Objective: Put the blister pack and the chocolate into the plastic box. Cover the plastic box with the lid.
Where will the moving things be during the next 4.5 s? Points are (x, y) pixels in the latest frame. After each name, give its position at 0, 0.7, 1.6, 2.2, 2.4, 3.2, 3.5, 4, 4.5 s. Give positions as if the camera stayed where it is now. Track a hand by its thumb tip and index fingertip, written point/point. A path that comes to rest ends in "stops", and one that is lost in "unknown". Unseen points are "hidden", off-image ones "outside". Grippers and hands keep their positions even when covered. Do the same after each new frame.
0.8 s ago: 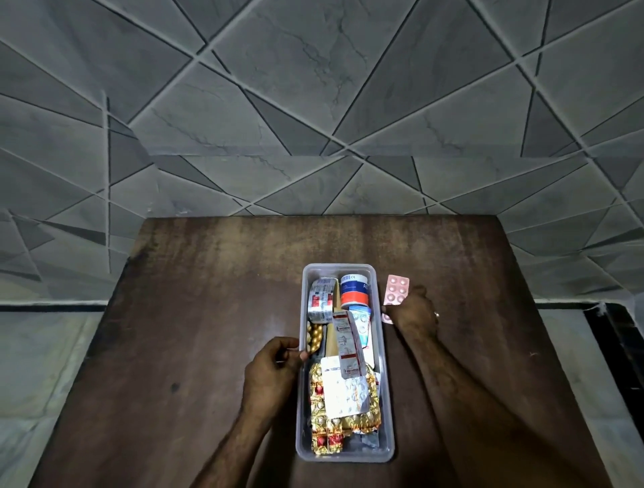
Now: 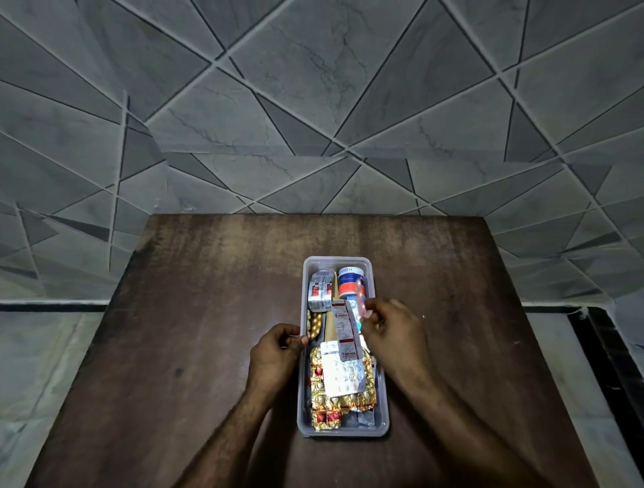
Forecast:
pink and white pill blister pack: (361, 311) (321, 361) (307, 359) (307, 359) (307, 359) (321, 380) hidden hidden hidden
clear plastic box of medicines: (342, 345) (342, 345) (324, 332) (324, 339) (328, 341) (334, 356) stops
blue-gray plastic lid: hidden hidden (353, 364) (382, 351) (401, 333) (380, 320) (359, 309) (346, 326) (334, 338)
left hand: (305, 336)/(301, 333) (306, 360)/(307, 355) (285, 354)/(288, 358) (286, 361)/(294, 356) (288, 365)/(295, 360) (336, 335)/(333, 325) (368, 328)/(355, 342) (311, 343)/(318, 335) (303, 352)/(303, 342)
right hand: (363, 318)/(361, 304) (319, 392)/(318, 362) (382, 389)/(381, 391) (401, 376)/(405, 376) (435, 364)/(433, 357) (381, 353)/(392, 347) (351, 363)/(354, 352) (380, 355)/(382, 347) (370, 363)/(372, 352)

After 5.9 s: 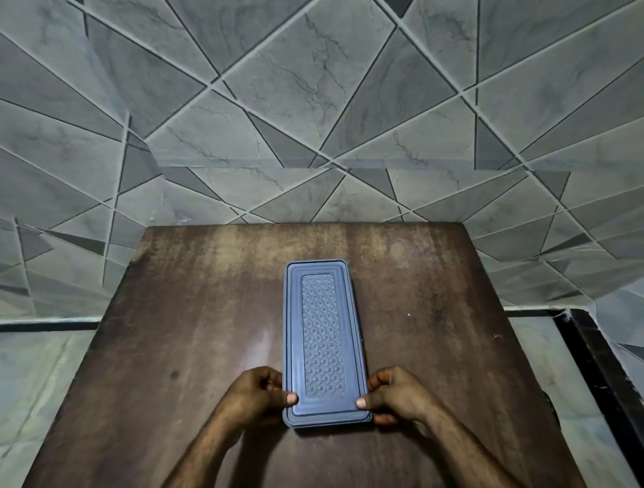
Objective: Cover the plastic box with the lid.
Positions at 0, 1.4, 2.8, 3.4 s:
clear plastic box of medicines: (324, 350) (325, 345) (323, 322) (321, 329)
left hand: (298, 404)/(286, 392) (288, 344)/(285, 341) (292, 260)/(293, 264) (294, 287)/(292, 294)
right hand: (358, 411)/(366, 393) (352, 342)/(359, 342) (337, 257)/(345, 261) (344, 288)/(347, 287)

